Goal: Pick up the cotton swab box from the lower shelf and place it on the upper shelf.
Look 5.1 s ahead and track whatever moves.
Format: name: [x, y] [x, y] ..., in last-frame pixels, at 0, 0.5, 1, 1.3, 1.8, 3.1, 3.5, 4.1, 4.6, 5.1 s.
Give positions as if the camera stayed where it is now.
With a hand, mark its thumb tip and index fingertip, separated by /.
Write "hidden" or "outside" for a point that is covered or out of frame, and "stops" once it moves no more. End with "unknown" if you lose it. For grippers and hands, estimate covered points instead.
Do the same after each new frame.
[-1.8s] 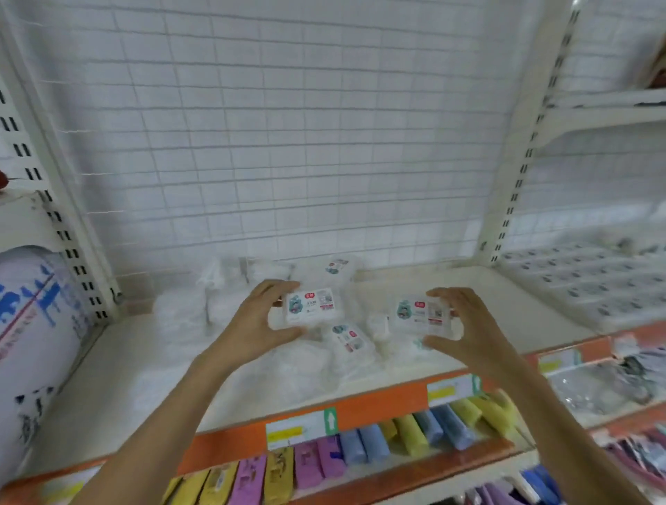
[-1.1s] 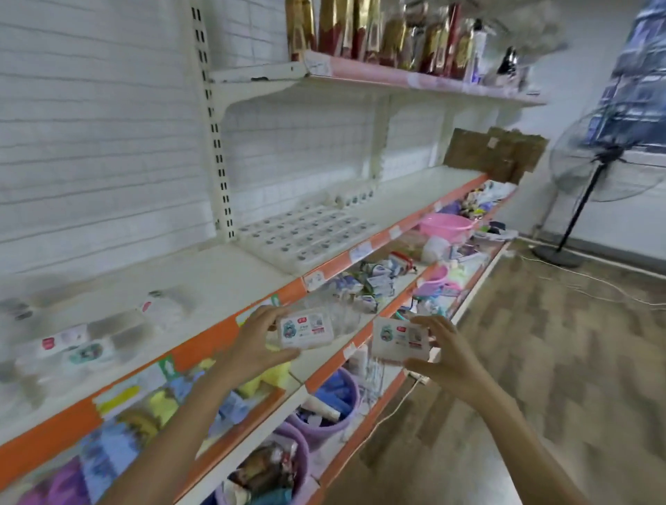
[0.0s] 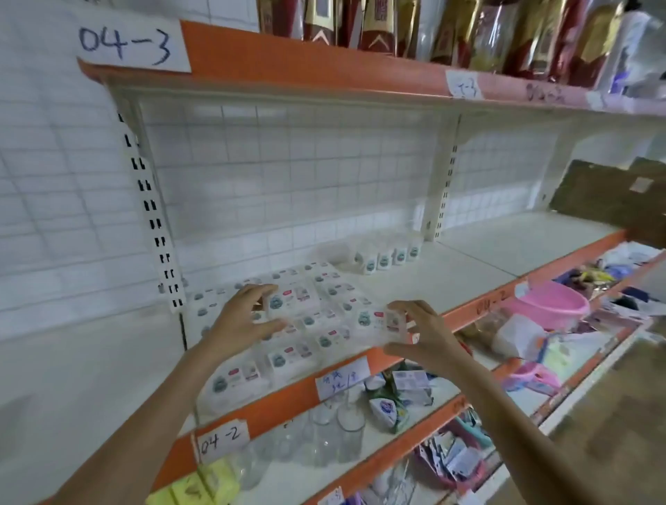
clear cotton swab box: [289, 299] [218, 282] [207, 285] [208, 285] [208, 284] [203, 287] stops
clear cotton swab box: [379, 323] [280, 268] [249, 273] [248, 271] [250, 273] [245, 277] stops
left hand: [287, 320]/[280, 284] [218, 289]/[203, 264] [207, 289]/[196, 282] [202, 293]/[195, 282] [196, 298]/[194, 294] [247, 336]/[240, 324] [330, 460]/[317, 447] unknown
right hand: [385, 347]/[387, 304] [286, 283]/[283, 255] [252, 275]/[252, 268] [251, 274]/[253, 268] [256, 277]/[257, 271] [334, 305]/[324, 287] [440, 395]/[424, 379] outside unknown

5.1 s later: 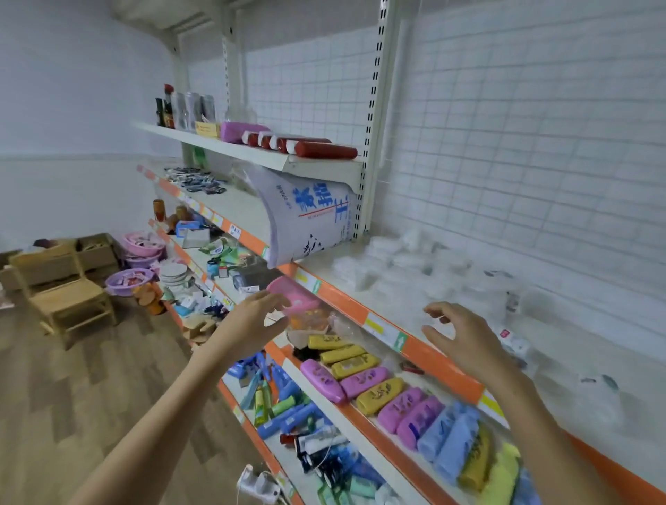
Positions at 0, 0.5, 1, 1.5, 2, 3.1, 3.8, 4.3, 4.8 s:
clear cotton swab box: hidden [384, 243] [384, 243] [383, 244] [381, 246] [399, 265] [428, 296] outside outside
clear cotton swab box: hidden [410, 262] [410, 262] [408, 264] [416, 264] [437, 281] [497, 370] outside hidden
left hand: [286, 317]/[289, 302] [351, 245]/[354, 233] [381, 252]/[387, 236] [379, 252]/[380, 240] [385, 236]/[384, 241] [389, 278]/[398, 255] [412, 309]/[435, 281] outside/[598, 495] outside
right hand: [423, 328]/[421, 311] [413, 266]/[417, 256] [405, 269]/[415, 255] [404, 266]/[413, 258] [426, 250]/[423, 251] [428, 284]/[450, 272] [474, 384]/[518, 357] outside unknown

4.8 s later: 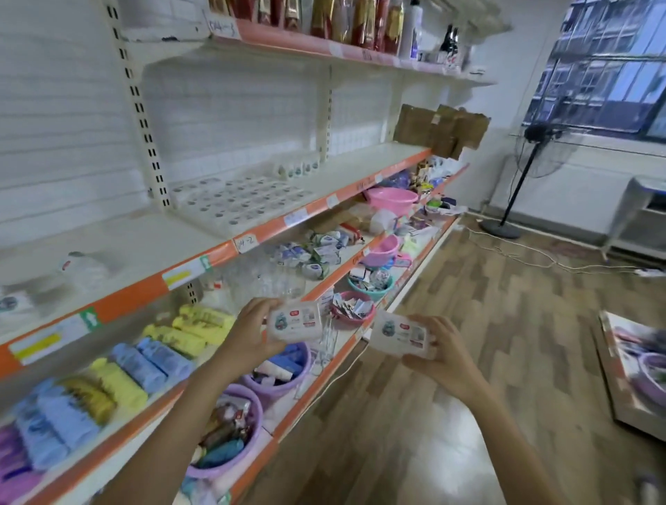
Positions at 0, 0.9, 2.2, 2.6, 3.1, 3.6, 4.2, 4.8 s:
clear cotton swab box: [295, 322] [272, 194] [234, 175] [234, 175] [234, 175] [234, 175] hidden hidden
clear cotton swab box: [401, 335] [348, 208] [251, 171] [253, 171] [253, 171] [253, 171] hidden hidden
left hand: [289, 342]/[284, 302] [274, 206]/[263, 185] [233, 178]/[224, 173] [235, 177]/[221, 168] [267, 204]/[261, 208] [324, 274]/[312, 278] [350, 412]/[334, 421] outside
right hand: [400, 362]/[405, 317] [351, 221]/[350, 198] [255, 176]/[251, 167] [259, 172]/[256, 157] [322, 202]/[317, 194] [350, 231]/[338, 224] [320, 297]/[300, 295] [148, 363]/[112, 358]

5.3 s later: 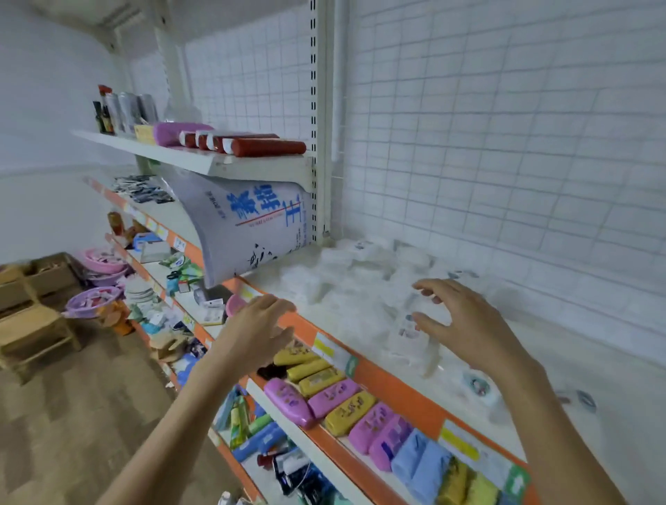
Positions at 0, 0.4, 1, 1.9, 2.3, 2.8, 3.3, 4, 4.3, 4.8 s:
clear cotton swab box: hidden [362, 273] [362, 273] [364, 278] [351, 257] [339, 254] [339, 248] [420, 318] outside hidden
clear cotton swab box: hidden hidden [403, 281] [400, 286] [395, 274] [398, 272] [399, 269] [550, 456] hidden hidden
left hand: [294, 325]/[294, 307] [345, 268]/[349, 261] [358, 269]/[365, 268] [351, 283]/[366, 272] [345, 250]/[351, 248] [332, 262]/[341, 242] [329, 259]/[337, 234] [397, 336]/[424, 294] outside unknown
right hand: [412, 312]/[410, 282] [398, 272]/[398, 259] [407, 288]/[416, 271] [400, 293]/[410, 274] [405, 264]/[405, 258] [394, 272]/[405, 257] [393, 280]/[411, 252] [525, 483]/[616, 454] unknown

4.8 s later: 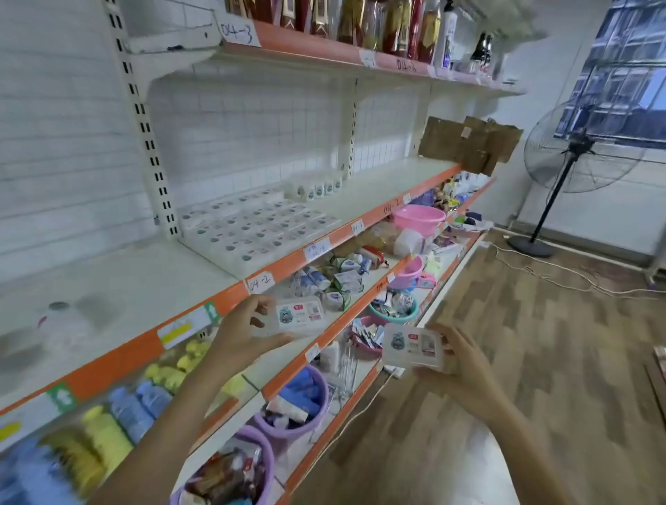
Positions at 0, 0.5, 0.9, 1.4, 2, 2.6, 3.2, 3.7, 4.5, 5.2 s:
clear cotton swab box: [299, 314] [303, 225] [273, 194] [265, 201] stops
clear cotton swab box: [412, 347] [376, 226] [329, 191] [287, 196] stops
left hand: [297, 339]/[277, 305] [301, 234]/[289, 212] [274, 202]/[258, 190] [268, 206]/[246, 197] [262, 211]/[244, 203] [271, 202]/[258, 195] [353, 257]/[339, 264] [397, 413]/[368, 430] outside outside
right hand: [413, 375]/[423, 328] [380, 241]/[381, 214] [334, 201]/[330, 180] [293, 202]/[284, 190] [288, 203]/[282, 194] [308, 193]/[300, 186] [379, 246]/[367, 244] [379, 329]/[358, 329] outside outside

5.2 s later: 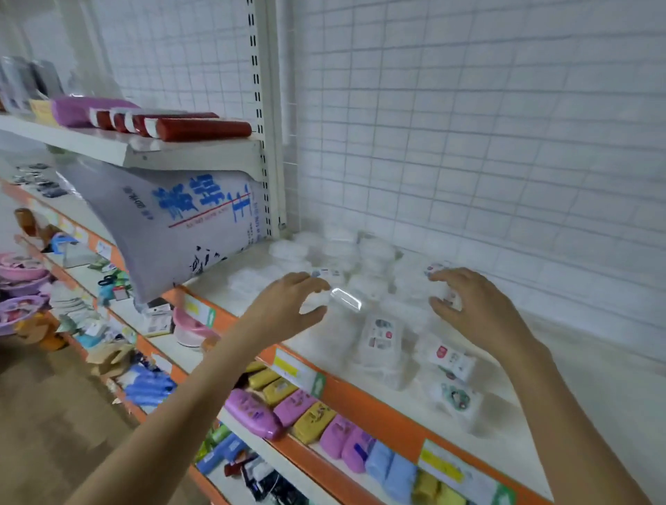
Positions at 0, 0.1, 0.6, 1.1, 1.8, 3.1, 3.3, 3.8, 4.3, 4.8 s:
clear cotton swab box: hidden hidden [417, 279] [394, 266] [376, 272] outside outside hidden hidden outside
clear cotton swab box: [437, 273] [437, 273] [437, 273] [442, 265] [424, 284] hidden hidden hidden hidden hidden
left hand: [326, 304]/[328, 283] [356, 283]/[359, 263] [419, 303]/[425, 264] [391, 251]/[389, 262] [362, 283]/[379, 257] outside outside unknown
right hand: [430, 296]/[428, 273] [427, 285]/[431, 256] [417, 287]/[441, 248] [419, 266]/[448, 248] [412, 297]/[436, 273] unknown

